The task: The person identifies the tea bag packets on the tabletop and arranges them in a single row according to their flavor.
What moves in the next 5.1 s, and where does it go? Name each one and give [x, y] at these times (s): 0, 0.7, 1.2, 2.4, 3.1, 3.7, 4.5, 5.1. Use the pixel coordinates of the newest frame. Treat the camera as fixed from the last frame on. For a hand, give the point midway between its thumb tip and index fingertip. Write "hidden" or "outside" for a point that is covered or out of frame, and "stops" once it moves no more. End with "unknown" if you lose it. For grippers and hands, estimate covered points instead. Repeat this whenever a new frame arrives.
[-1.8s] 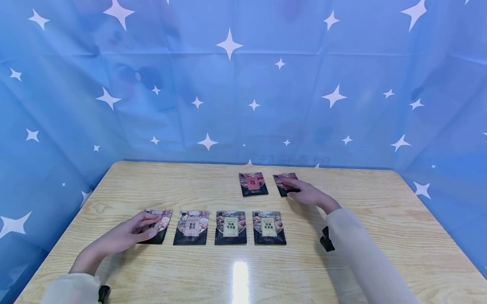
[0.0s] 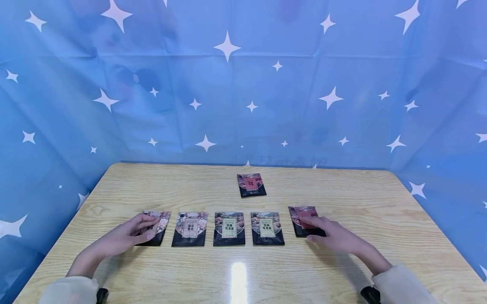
red and black tea packet: [251, 185] [251, 185] [251, 185] [251, 185] [251, 185] [251, 185] [254, 186] [274, 187]
right hand: [309, 227] [307, 235] [306, 234] [295, 210] [272, 197] [257, 191] [256, 192] [276, 194]

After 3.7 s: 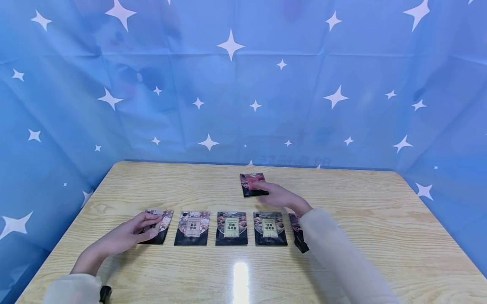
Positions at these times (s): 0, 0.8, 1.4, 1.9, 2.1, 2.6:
red and black tea packet: [254, 185] [257, 185] [277, 187] [307, 191] [320, 193] [339, 208]
right hand: [260, 191] [259, 192] [279, 194] [311, 197] [324, 200] [344, 216]

